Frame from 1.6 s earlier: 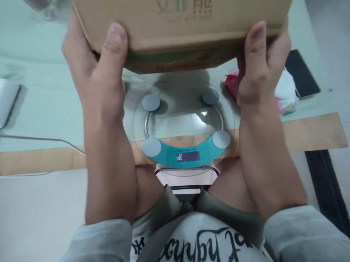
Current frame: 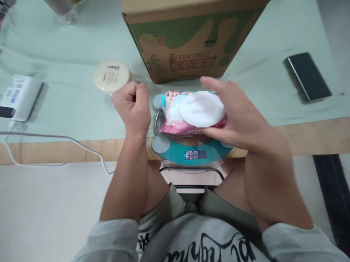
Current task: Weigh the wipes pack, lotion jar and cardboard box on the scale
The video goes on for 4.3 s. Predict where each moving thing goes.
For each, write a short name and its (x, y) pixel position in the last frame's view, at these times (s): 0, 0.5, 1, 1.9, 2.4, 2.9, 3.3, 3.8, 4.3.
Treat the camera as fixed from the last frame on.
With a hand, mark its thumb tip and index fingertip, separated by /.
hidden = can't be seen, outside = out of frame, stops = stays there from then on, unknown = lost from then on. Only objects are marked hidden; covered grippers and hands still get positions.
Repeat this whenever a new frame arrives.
cream Dove lotion jar: (113, 79) (113, 79) (113, 79) (113, 79) (115, 78) (199, 107) (203, 113) (203, 113) (198, 107)
pink wet wipes pack: (194, 114) (197, 112) (197, 112) (288, 83) (287, 95) stops
left hand: (142, 79)/(137, 107) (139, 86)/(128, 109) (145, 101)/(127, 114) unknown
right hand: (201, 129)/(197, 84) (269, 80)/(279, 97) (277, 85)/(286, 98) (271, 90)/(318, 58) (226, 103)/(237, 76) (227, 105)/(232, 83) (231, 104)/(232, 86) stops

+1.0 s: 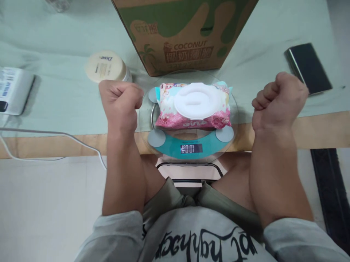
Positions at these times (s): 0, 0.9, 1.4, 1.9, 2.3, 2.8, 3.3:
cream Dove lotion jar: (108, 71) (108, 71) (109, 72) (194, 101) (198, 107) (198, 107) (193, 101)
pink wet wipes pack: (193, 106) (287, 77) (284, 89) stops
right hand: (274, 78)/(284, 92) (270, 84)/(318, 50) (222, 97)/(234, 68) (224, 99)/(229, 76) (228, 99)/(229, 80) stops

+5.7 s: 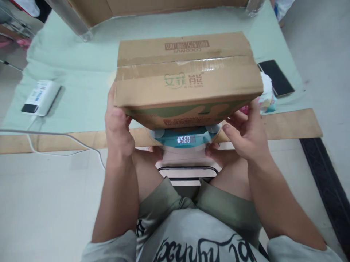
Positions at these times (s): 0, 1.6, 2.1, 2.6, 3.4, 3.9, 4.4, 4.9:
pink wet wipes pack: (265, 95) (265, 95) (265, 95) (265, 95) (182, 100) (184, 104) stops
coconut-print cardboard box: (186, 80) (184, 39) (183, 40) (180, 66) stops
left hand: (111, 106)/(126, 92) (124, 22)/(127, 40) (147, 49)/(144, 54) (128, 72)/(141, 85) (131, 73)/(142, 90) (178, 95)/(174, 93) (136, 93)/(132, 102) (132, 97)/(122, 107)
right hand: (220, 128)/(237, 96) (228, 37)/(217, 28) (215, 45)/(215, 42) (247, 85)/(270, 58) (199, 110)/(179, 85) (195, 97)/(187, 91) (269, 63)/(259, 83) (265, 64)/(260, 82)

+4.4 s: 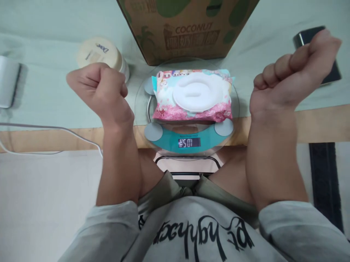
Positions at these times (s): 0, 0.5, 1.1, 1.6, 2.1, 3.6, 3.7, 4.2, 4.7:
cream Dove lotion jar: (102, 60) (102, 60) (102, 60) (102, 60) (102, 59) (197, 97) stops
pink wet wipes pack: (192, 96) (192, 96) (188, 97) (239, 83) (284, 70) stops
left hand: (120, 81)/(114, 95) (113, 88)/(101, 102) (80, 72)/(78, 99) (85, 69)/(55, 45) (110, 60)/(59, 45) (117, 73)/(104, 81) (117, 74)/(103, 82) (86, 23)/(131, 69) (158, 58)/(145, 77)
right hand: (332, 34)/(301, 69) (329, 35)/(307, 66) (193, 110)/(180, 71) unknown

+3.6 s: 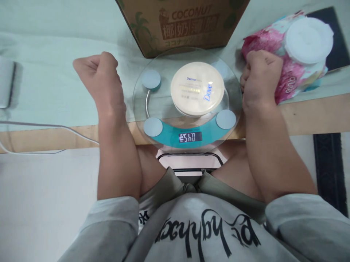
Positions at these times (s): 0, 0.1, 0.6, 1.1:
left hand: (112, 67)/(99, 76) (112, 68)/(98, 76) (72, 5)/(125, 59) (152, 43)/(140, 67)
right hand: (242, 46)/(239, 65) (238, 50)/(241, 69) (233, 48)/(233, 57) (239, 54)/(252, 72)

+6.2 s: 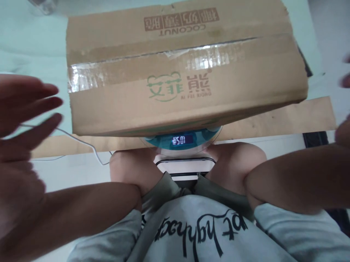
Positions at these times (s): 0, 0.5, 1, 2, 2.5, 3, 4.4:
pink wet wipes pack: hidden (258, 98) (258, 98) (253, 73) (201, 87) (186, 107) (182, 110)
coconut-print cardboard box: (183, 73) (185, 40) (164, 22) (167, 36) stops

